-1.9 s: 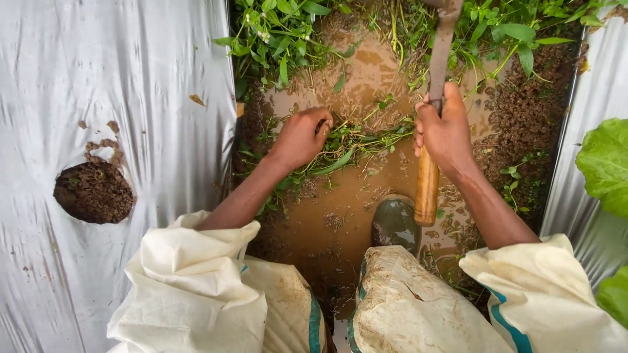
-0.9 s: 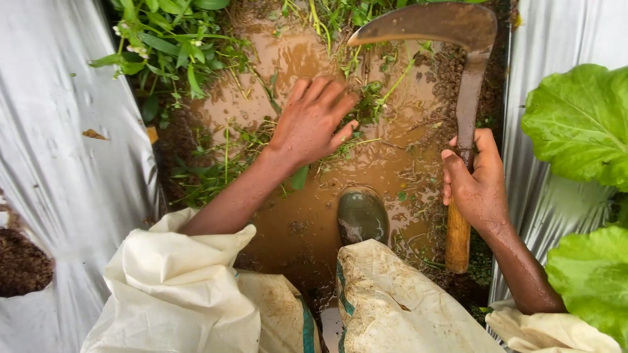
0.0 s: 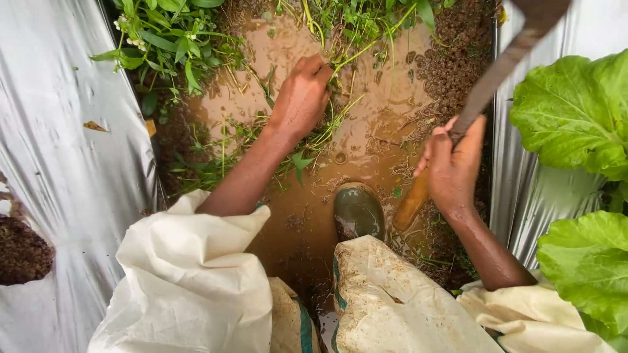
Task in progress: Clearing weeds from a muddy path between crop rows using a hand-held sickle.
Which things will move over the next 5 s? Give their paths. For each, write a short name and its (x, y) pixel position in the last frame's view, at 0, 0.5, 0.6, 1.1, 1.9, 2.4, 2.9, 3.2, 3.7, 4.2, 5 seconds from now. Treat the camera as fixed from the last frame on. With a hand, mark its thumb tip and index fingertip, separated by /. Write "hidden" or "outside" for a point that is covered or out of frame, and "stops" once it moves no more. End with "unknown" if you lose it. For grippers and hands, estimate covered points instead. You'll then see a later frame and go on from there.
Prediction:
sickle with wooden handle: (476, 103) (465, 94) (429, 115) (424, 130) (411, 174) (426, 149) (435, 145) (450, 118) (461, 119) (418, 179) (331, 73)
pile of cut green weeds: (280, 145) (276, 144) (275, 144) (275, 146) (276, 153) (263, 167) (275, 161) (275, 161) (275, 161) (274, 163) (250, 163)
left hand: (321, 88)/(329, 75) (302, 87)/(316, 77) (304, 90)/(318, 77) (308, 103)/(317, 89) (301, 129)/(307, 127) (292, 166)/(297, 157) (324, 118)/(315, 92) (314, 108)/(323, 88) (300, 108)/(319, 105) (288, 144)/(292, 138) (256, 95)/(240, 65)
right hand: (442, 129)/(445, 124) (438, 117)/(441, 111) (413, 140)/(412, 135) (415, 155)/(417, 153) (407, 199)/(406, 197) (416, 176)/(417, 173) (421, 171)/(425, 163) (429, 153)/(434, 144) (442, 150)/(444, 133) (416, 199)/(416, 197) (327, 105)/(326, 88)

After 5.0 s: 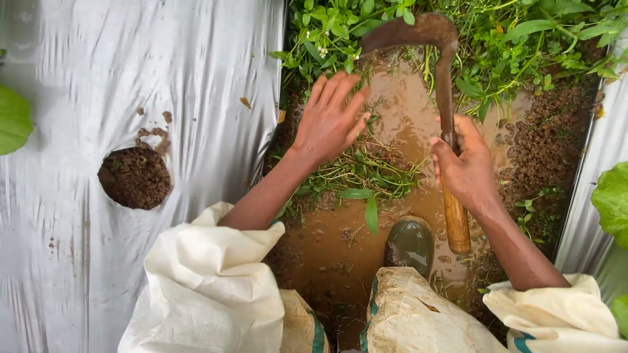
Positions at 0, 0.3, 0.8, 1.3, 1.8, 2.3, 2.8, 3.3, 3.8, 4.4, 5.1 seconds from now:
sickle with wooden handle: (446, 116) (426, 72) (434, 125) (432, 121) (427, 122) (426, 121) (398, 131) (384, 119) (382, 127) (378, 143) (397, 122)
left hand: (368, 116)/(366, 90) (341, 77)/(317, 26) (316, 82)/(317, 47) (295, 73)/(295, 51) (297, 77)/(298, 56) (274, 92)/(273, 57) (277, 95)/(273, 56) (275, 91)/(271, 56) stops
right hand: (434, 140)/(436, 126) (419, 87)/(421, 67) (426, 146)/(426, 138) (421, 138)/(426, 129) (414, 139)/(421, 127) (415, 140)/(419, 127) (385, 149)/(391, 143) (372, 137)/(380, 128) (372, 141)/(378, 132) (376, 160)/(378, 143) (393, 137)/(393, 125)

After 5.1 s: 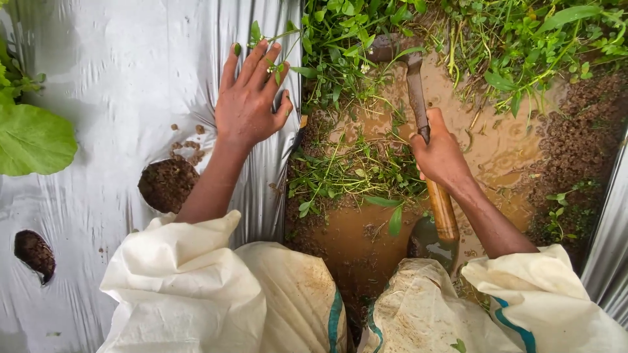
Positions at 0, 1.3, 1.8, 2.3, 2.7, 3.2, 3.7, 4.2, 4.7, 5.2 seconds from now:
sickle with wooden handle: (421, 120) (449, 157) (425, 188) (415, 185) (472, 137) (472, 118) (439, 130) (410, 110) (418, 109) (414, 121)
pile of cut green weeds: (355, 175) (373, 177) (373, 177) (371, 180) (374, 180) (372, 179) (369, 178) (360, 171) stops
left hand: (292, 97)/(288, 61) (377, 174)/(367, 151) (377, 169)/(376, 140) (369, 157)/(351, 141) (364, 157)/(346, 148) (363, 156)/(347, 146) (362, 158)/(349, 141) (362, 151)/(356, 127) (360, 147)/(353, 124) (359, 146)/(354, 123)
right hand: (417, 136)/(417, 123) (444, 175)/(442, 161) (422, 197)/(421, 184) (415, 199)/(411, 184) (459, 157)/(462, 143) (458, 140)/(459, 126) (431, 154)/(434, 131) (407, 130)/(404, 109) (411, 129)/(411, 116) (404, 137)/(407, 122)

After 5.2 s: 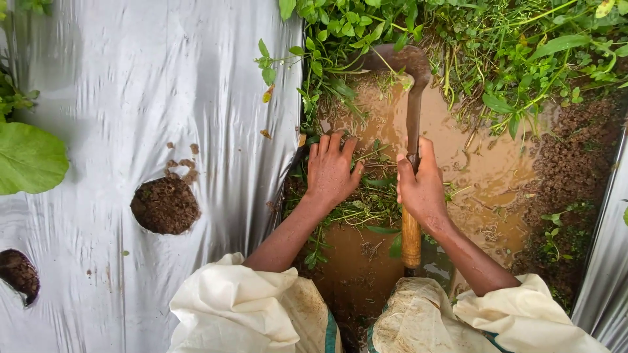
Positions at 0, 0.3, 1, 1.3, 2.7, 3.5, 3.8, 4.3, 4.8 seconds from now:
sickle with wooden handle: (413, 142) (412, 112) (438, 132) (451, 139) (407, 117) (405, 127) (403, 132) (437, 148) (418, 150)
pile of cut green weeds: (358, 196) (358, 196) (358, 196) (358, 196) (358, 196) (358, 196) (358, 196) (371, 188) (372, 187)
left hand: (358, 164)/(353, 142) (359, 156)/(354, 138) (370, 120)/(378, 101) (321, 103)/(335, 55) (313, 84)/(313, 87) (309, 90)/(312, 88) (318, 108)/(327, 103) (358, 169)/(367, 157) (376, 155)/(375, 144)
right hand: (403, 158)/(406, 143) (405, 129)/(407, 110) (427, 144)/(431, 124) (438, 153)/(442, 133) (399, 134)/(399, 115) (396, 145)/(396, 130) (396, 149)/(396, 135) (432, 166)/(432, 151) (417, 170)/(414, 153)

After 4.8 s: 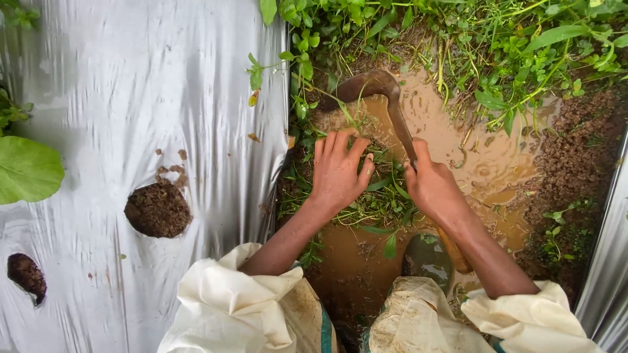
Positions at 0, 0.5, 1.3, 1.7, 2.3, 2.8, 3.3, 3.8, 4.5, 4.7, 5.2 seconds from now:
sickle with wooden handle: (409, 149) (446, 142) (448, 178) (417, 167) (451, 165) (498, 171) (425, 150) (466, 176) (530, 169) (464, 168) (435, 139)
pile of cut green weeds: (355, 191) (357, 192) (358, 194) (355, 196) (351, 194) (354, 200) (354, 200) (381, 204) (378, 209) (379, 213) (390, 240)
left hand: (367, 155)/(366, 144) (371, 155)/(350, 136) (373, 161)/(356, 134) (377, 179)/(364, 145) (393, 189)/(391, 163) (380, 179)/(375, 157) (324, 152)/(317, 143) (301, 115)/(316, 127) (385, 195)/(376, 205) (383, 192)/(383, 190) (347, 177)/(365, 131)
right hand: (408, 170)/(406, 152) (441, 161)/(441, 134) (444, 196)/(443, 166) (418, 181)/(412, 152) (453, 190)/(459, 155) (487, 200)/(496, 177) (421, 172)/(422, 134) (460, 202)/(464, 168) (510, 199)/(525, 163) (462, 200)/(469, 164) (433, 155)/(432, 129)

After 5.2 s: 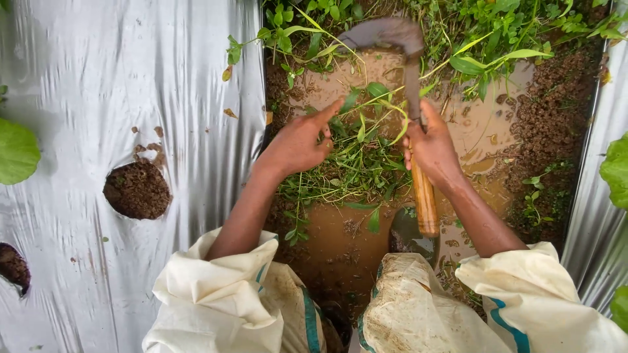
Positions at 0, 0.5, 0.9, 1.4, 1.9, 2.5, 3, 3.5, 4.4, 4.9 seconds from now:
sickle with wooden handle: (413, 108) (404, 180) (418, 172) (439, 78) (409, 92) (428, 86) (456, 68) (453, 71) (417, 85) (394, 106)
pile of cut green weeds: (348, 165) (349, 173) (350, 177) (346, 178) (342, 178) (343, 179) (347, 176) (344, 176) stops
left hand: (327, 147)/(342, 100) (369, 146)/(374, 115) (349, 141)/(330, 125) (364, 182)/(342, 156) (356, 176)/(342, 154) (356, 177)/(342, 156) (355, 174)/(343, 157) stops
right hand: (412, 124)/(410, 99) (410, 198)/(407, 173) (418, 187)/(417, 159) (422, 101)/(434, 74) (403, 113)/(403, 95) (421, 107)/(423, 87) (442, 86)/(449, 69) (435, 91)/(442, 70) (408, 105)/(411, 84) (393, 128)/(392, 114)

